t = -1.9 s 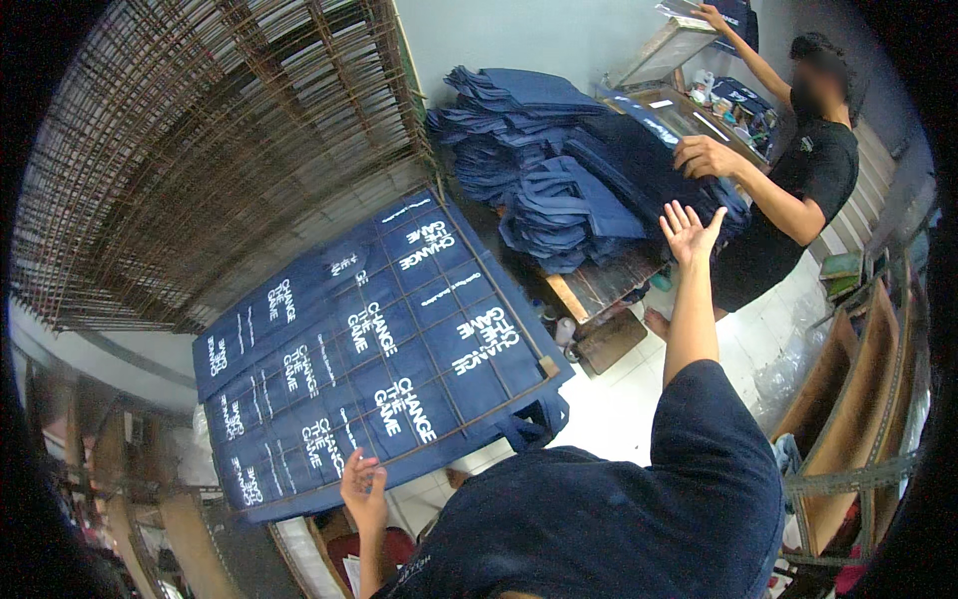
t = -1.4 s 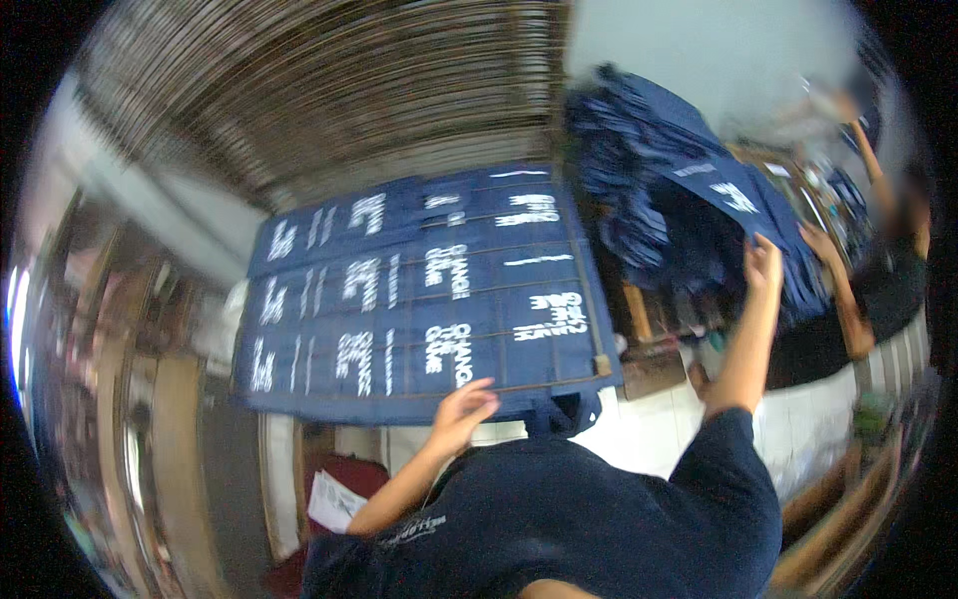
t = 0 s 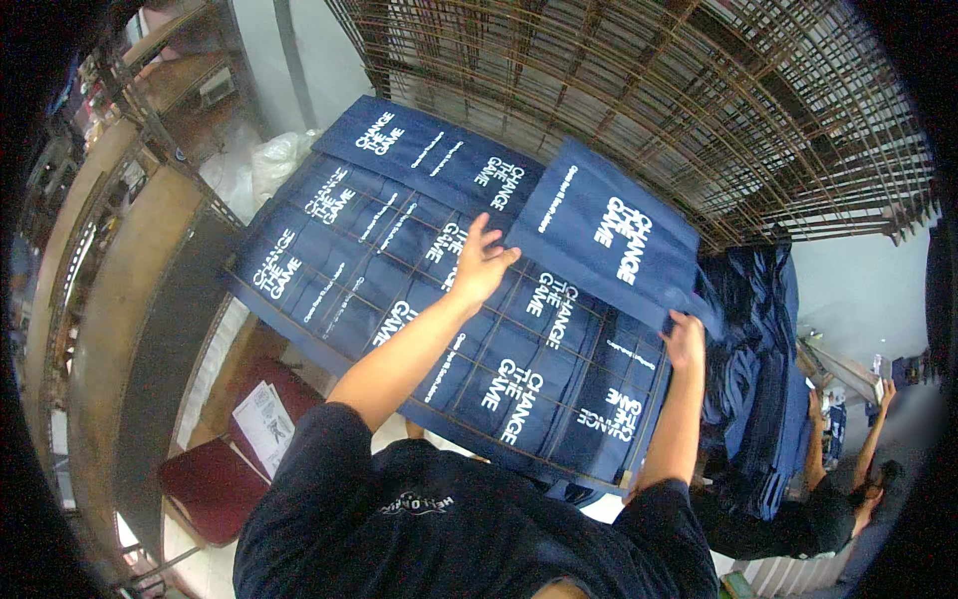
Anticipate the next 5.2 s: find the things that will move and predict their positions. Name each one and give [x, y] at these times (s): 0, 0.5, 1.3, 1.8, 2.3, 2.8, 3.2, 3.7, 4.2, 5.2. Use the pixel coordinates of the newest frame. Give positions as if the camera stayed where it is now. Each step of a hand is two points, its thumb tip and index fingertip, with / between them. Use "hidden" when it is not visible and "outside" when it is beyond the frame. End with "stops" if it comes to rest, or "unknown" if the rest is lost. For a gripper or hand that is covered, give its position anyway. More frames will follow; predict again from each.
navy printed tote bag: [611, 237] [585, 233] stops
navy printed tote bag: hidden hidden hidden hidden hidden hidden [824, 467] [824, 467] [789, 433] [712, 535]
left hand: [518, 255]/[489, 218] [347, 392]/[331, 375] [324, 440]/[309, 432] [318, 448]/[306, 438] [311, 439]/[302, 432] [373, 424]/[369, 416] [400, 427]/[397, 422] [395, 439]/[393, 437] [374, 447]/[372, 441] [638, 440]/[655, 362]
right hand: [673, 314]/[675, 308] [636, 284]/[640, 280] [630, 281]/[634, 279] [629, 281]/[630, 285] [630, 298]/[639, 300] [699, 458]/[697, 457] [676, 516]/[694, 528] [759, 501]/[748, 482] [772, 468]/[774, 466] [814, 466]/[820, 418]

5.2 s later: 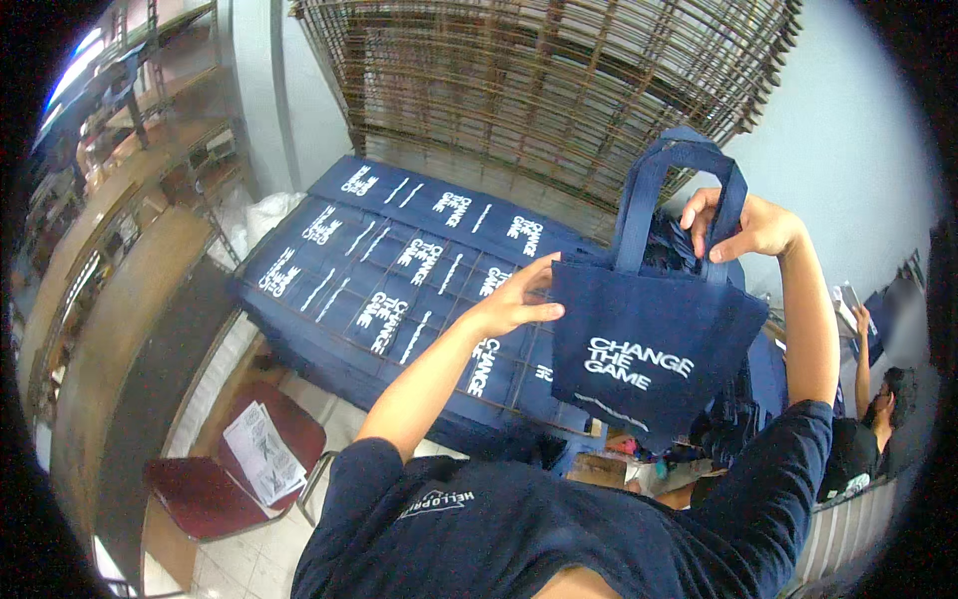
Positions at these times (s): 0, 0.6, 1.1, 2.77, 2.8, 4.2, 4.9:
navy printed tote bag: [647, 347] [514, 257] [382, 208] [328, 231] stops
navy printed tote bag: hidden hidden hidden hidden hidden [779, 353] [757, 371]
left hand: [560, 311]/[560, 260] [473, 179]/[501, 181] [344, 181]/[361, 182] [284, 250]/[272, 235] [284, 250]/[271, 235] [352, 308]/[337, 272] [346, 412]/[335, 381]
right hand: [713, 264]/[687, 224] [694, 309]/[681, 304] [496, 294]/[492, 284] [355, 266]/[362, 267] [357, 263]/[365, 264] [739, 433]/[717, 423] [773, 424]/[762, 435]

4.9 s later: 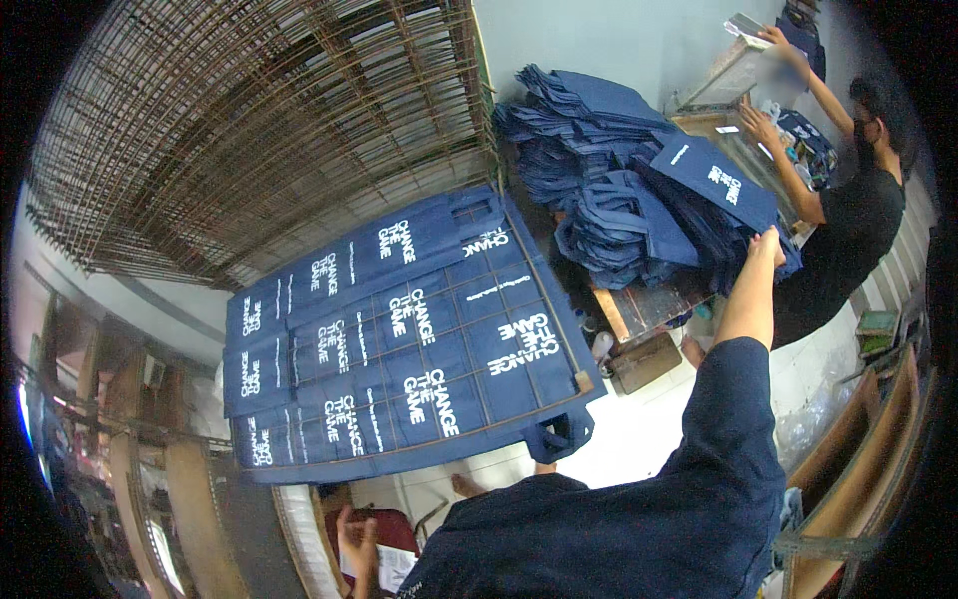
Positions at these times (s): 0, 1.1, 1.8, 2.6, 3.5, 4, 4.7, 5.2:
navy printed tote bag: [716, 181] [651, 189] [357, 465] [321, 349] stops
left hand: [374, 524]/[348, 507] [450, 396]/[457, 364] [312, 444]/[331, 427] [298, 392]/[291, 381] [297, 395]/[291, 387] [297, 396]/[290, 388] [238, 462]/[230, 462] [409, 542]/[405, 542]
right hand: [771, 222]/[768, 237] [726, 177]/[706, 158] [378, 417]/[347, 400] [391, 357]/[381, 350] [392, 370]/[383, 359] [387, 374]/[380, 362] [477, 379]/[487, 364] [567, 338]/[584, 318]

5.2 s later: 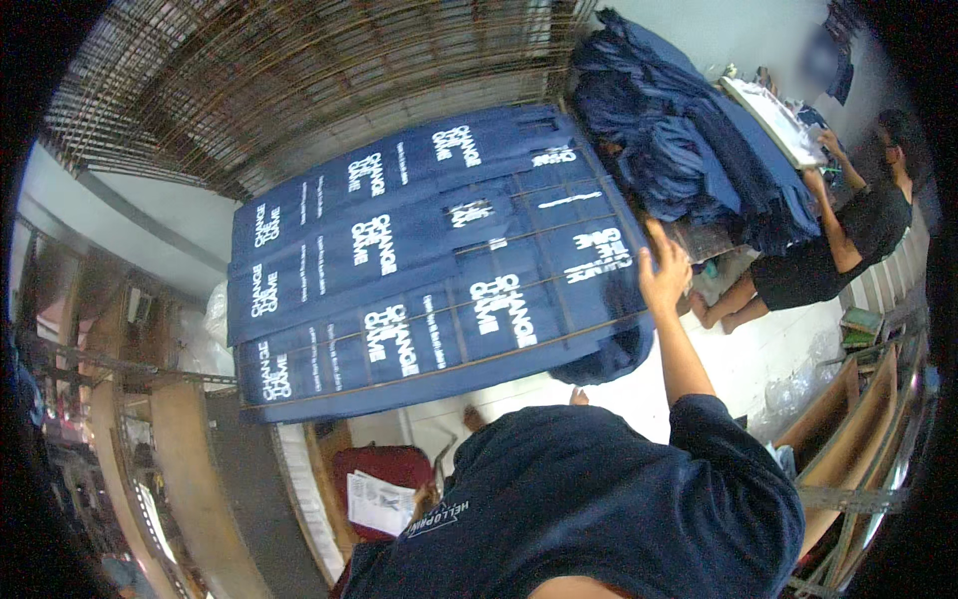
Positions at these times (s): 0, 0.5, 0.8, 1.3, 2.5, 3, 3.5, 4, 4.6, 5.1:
navy printed tote bag: hidden hidden hidden hidden [807, 149] [807, 149] [724, 134] [810, 163] [677, 176] [451, 169]
left hand: [429, 480]/[422, 480] [500, 424]/[486, 417] [495, 447]/[486, 440] [490, 447]/[479, 437] [492, 452]/[484, 442] [493, 451]/[483, 443] [491, 458]/[477, 453] [629, 342]/[630, 333] [596, 309]/[652, 329] [416, 274]/[445, 269]
right hand: [643, 253]/[658, 236] [614, 286]/[621, 252] [612, 285]/[618, 253] [612, 285]/[615, 257] [638, 263]/[650, 239] [789, 193]/[768, 193] [781, 172]/[766, 174] [811, 139]/[810, 136] [705, 144]/[692, 129] [605, 121]/[594, 106]

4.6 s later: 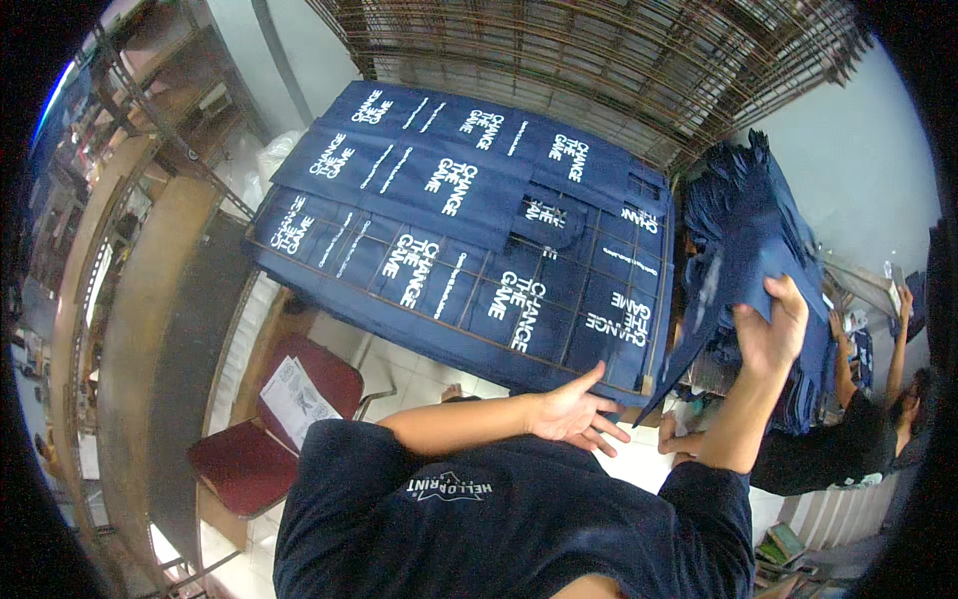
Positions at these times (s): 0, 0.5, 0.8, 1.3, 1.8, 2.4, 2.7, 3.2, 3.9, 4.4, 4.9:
navy printed tote bag: [737, 292] [568, 164] [549, 204] [546, 216] stops
navy printed tote bag: hidden hidden hidden hidden hidden hidden hidden hidden [842, 349] [798, 314] [806, 323]
left hand: [598, 358]/[628, 409] [478, 227]/[502, 240] [485, 229]/[472, 215] [477, 240]/[466, 221] [474, 241]/[464, 223] [469, 242]/[455, 220] [450, 267]/[433, 233] [484, 352]/[488, 333] [557, 401]/[559, 383] [553, 407]/[552, 389] [600, 354]/[595, 326]
right hand: [773, 284]/[771, 266] [709, 215]/[708, 198] [635, 265]/[640, 262] [622, 281]/[638, 276] [614, 288]/[631, 285] [612, 288]/[648, 292] [638, 315]/[667, 325] [687, 378]/[698, 384] [788, 403]/[773, 389] [814, 368]/[798, 363] [813, 298]/[821, 262]

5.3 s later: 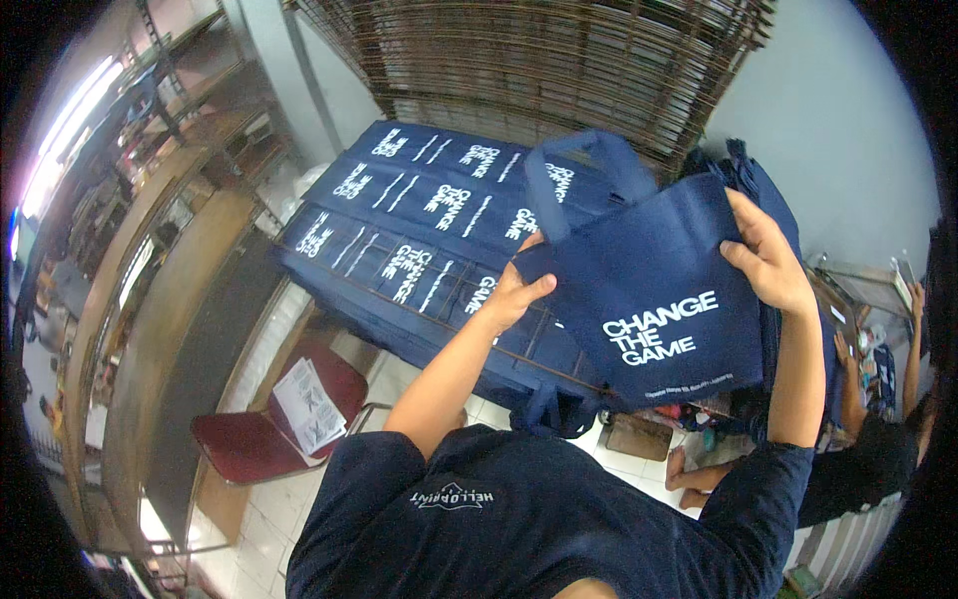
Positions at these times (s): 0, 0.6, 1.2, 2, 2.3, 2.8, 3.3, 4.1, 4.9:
navy printed tote bag: [651, 299] [439, 200] [292, 178] [318, 243] stops
left hand: [555, 276]/[550, 241] [399, 125]/[422, 139] [227, 183]/[240, 182] [279, 259]/[272, 257] [279, 259]/[268, 258] [282, 303]/[269, 310] [363, 395]/[364, 398] [414, 412]/[411, 402] [408, 419]/[404, 416]
right hand: [724, 250]/[715, 192] [561, 297]/[543, 305] [342, 242]/[366, 225] [347, 287]/[363, 277] [346, 283]/[364, 277] [286, 283]/[291, 225] [274, 370]/[248, 356] outside [831, 403]/[802, 390]

